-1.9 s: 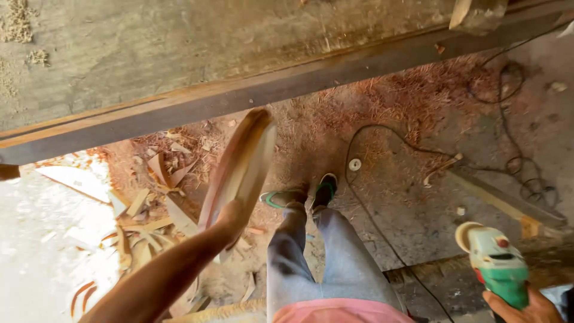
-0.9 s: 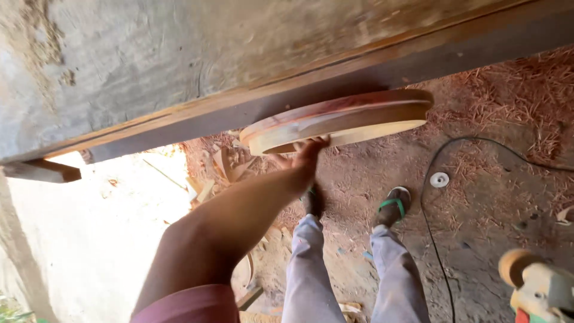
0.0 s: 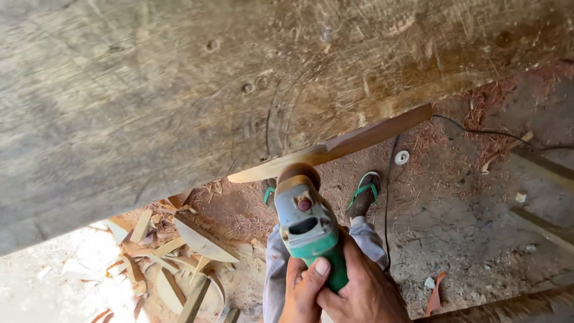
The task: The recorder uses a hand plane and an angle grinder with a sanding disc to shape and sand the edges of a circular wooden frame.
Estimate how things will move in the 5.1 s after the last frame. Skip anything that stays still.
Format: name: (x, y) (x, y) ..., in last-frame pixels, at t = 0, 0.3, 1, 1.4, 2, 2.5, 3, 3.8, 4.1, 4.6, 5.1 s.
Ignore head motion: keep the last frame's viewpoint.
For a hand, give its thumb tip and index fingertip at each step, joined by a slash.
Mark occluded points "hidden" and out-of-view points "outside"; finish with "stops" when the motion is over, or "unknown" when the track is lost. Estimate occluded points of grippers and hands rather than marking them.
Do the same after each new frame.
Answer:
green and silver angle grinder: (309, 229) (309, 222) (308, 218) (304, 222) (315, 214) (380, 190) (266, 218) (365, 187) (379, 182) (394, 183) (310, 199)
left hand: (319, 264)/(322, 231) (320, 254)/(321, 226) (314, 248)/(319, 224) (315, 250)/(316, 224) (321, 242)/(330, 216) (379, 230)/(374, 189) (276, 242)/(298, 216) (374, 217)/(363, 180) (390, 210)/(377, 175) (406, 212)/(393, 179) (329, 222)/(326, 197)
right hand: (317, 283)/(332, 223) (313, 276)/(332, 219) (305, 264)/(321, 217) (300, 265)/(320, 222) (316, 262)/(329, 206) (376, 244)/(386, 203) (277, 266)/(286, 198) (377, 241)/(387, 194) (391, 238)/(398, 186) (403, 234)/(408, 190) (335, 243)/(328, 185)

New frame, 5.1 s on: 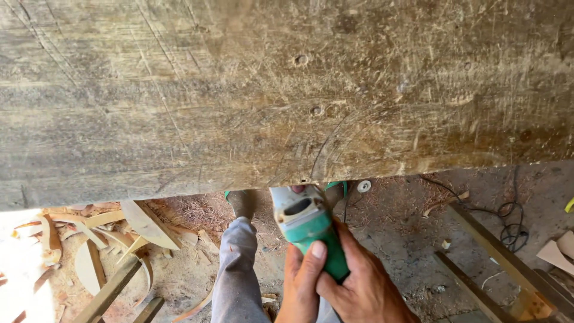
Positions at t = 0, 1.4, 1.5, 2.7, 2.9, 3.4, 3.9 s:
green and silver angle grinder: (303, 218) (317, 225) (327, 222) (434, 206) (457, 207) (473, 262) (411, 270)
circular wooden frame: (324, 175) (324, 175) (324, 175) (324, 175) (324, 175) (349, 158) (293, 152)
left hand: (316, 246)/(315, 218) (328, 254)/(324, 223) (342, 253)/(336, 222) (464, 233)/(436, 199) (442, 210)/(428, 189) (347, 165)/(347, 144) (182, 157)/(209, 134)
right hand: (317, 268)/(325, 210) (326, 272)/(334, 213) (340, 270)/(346, 215) (441, 250)/(425, 215) (462, 246)/(447, 217) (458, 287)/(450, 261) outside/(393, 296)

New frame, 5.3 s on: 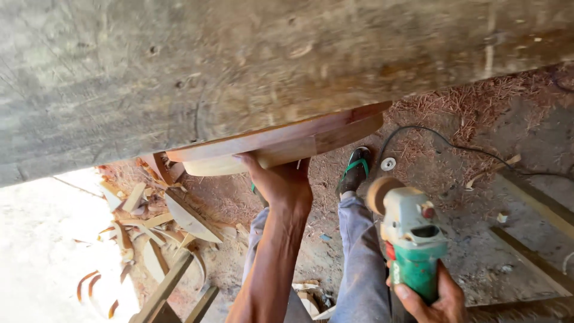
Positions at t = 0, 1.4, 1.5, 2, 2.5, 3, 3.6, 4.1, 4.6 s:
green and silver angle grinder: (416, 242) (359, 194) (372, 187) (416, 177) (367, 189) (427, 175) (321, 214) (384, 195) (406, 189)
circular wooden frame: (283, 144) (319, 144) stops
left hand: (235, 156)/(257, 133) (369, 217)/(365, 190) (383, 210)/(375, 180) (429, 196)/(412, 172) (381, 214)/(368, 187) (445, 195)/(428, 169) (327, 241)/(327, 211) (393, 217)/(384, 182) (418, 208)/(403, 177)
right hand: (399, 284)/(404, 246) (373, 245)/(370, 203) (380, 238)/(378, 199) (417, 225)/(416, 189) (382, 234)/(375, 196) (435, 224)/(427, 190) (342, 254)/(343, 197) (386, 239)/(388, 201) (414, 237)/(410, 196)

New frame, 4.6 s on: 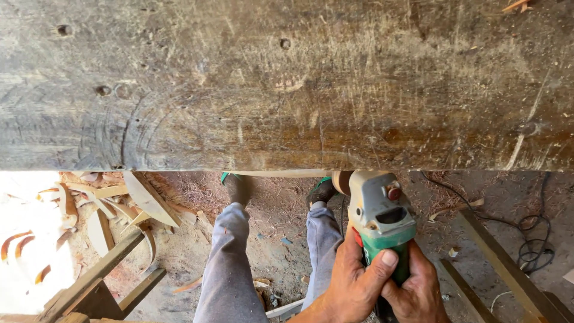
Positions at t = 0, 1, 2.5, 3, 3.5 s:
green and silver angle grinder: (384, 224) (336, 226) (348, 213) (389, 216) (344, 228)
left hand: (391, 254)/(383, 212) (337, 257)/(342, 217) (350, 249)/(345, 203) (402, 248)/(389, 208) (336, 265)/(339, 222)
right hand: (381, 276)/(386, 228) (332, 273)/(344, 231) (345, 266)/(349, 224) (387, 270)/(389, 227) (333, 280)/(350, 239)

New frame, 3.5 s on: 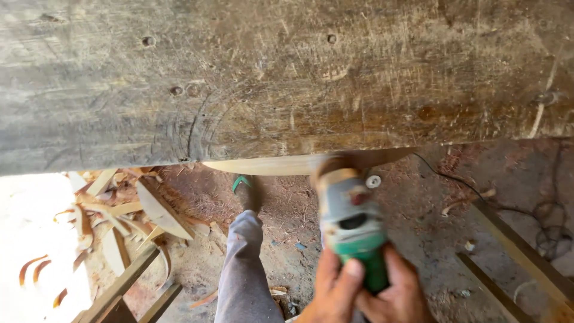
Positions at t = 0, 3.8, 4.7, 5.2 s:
green and silver angle grinder: (352, 229) (374, 265) (454, 301) (338, 276)
circular wooden frame: (300, 164) (392, 156) (326, 163) (234, 147)
left hand: (349, 265)/(346, 223) (353, 212)/(361, 225) (214, 158)/(255, 142) (119, 154)/(136, 133)
right hand: (348, 281)/(359, 239) outside outside/(443, 307) outside/(334, 283)

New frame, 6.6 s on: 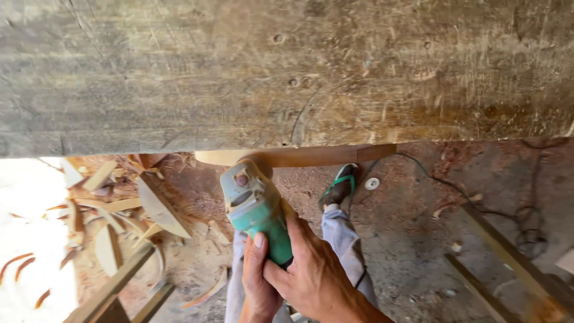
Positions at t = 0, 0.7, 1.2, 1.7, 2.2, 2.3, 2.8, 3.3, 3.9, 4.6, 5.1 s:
green and silver angle grinder: (253, 208) (354, 198) (381, 206) (225, 201) (238, 197) (247, 198) (299, 195) (337, 196) (368, 189) (338, 203) (342, 201)
left hand: (257, 239)/(272, 214) (363, 227)/(347, 190) (385, 240)/(377, 200) (226, 231)/(251, 210) (237, 226)/(264, 205) (247, 229)/(269, 203) (301, 228)/(303, 192) (342, 230)/(337, 193) (376, 219)/(364, 187) (342, 238)/(323, 210) (340, 232)/(323, 211)
right hand: (265, 257)/(287, 197) (349, 245)/(359, 209) (376, 251)/(394, 211) (220, 251)/(249, 193) (226, 245)/(257, 190) (237, 248)/(270, 192) (293, 247)/(309, 202) (332, 247)/(348, 211) (359, 237)/(364, 207) (351, 250)/(354, 206) (361, 246)/(368, 199)

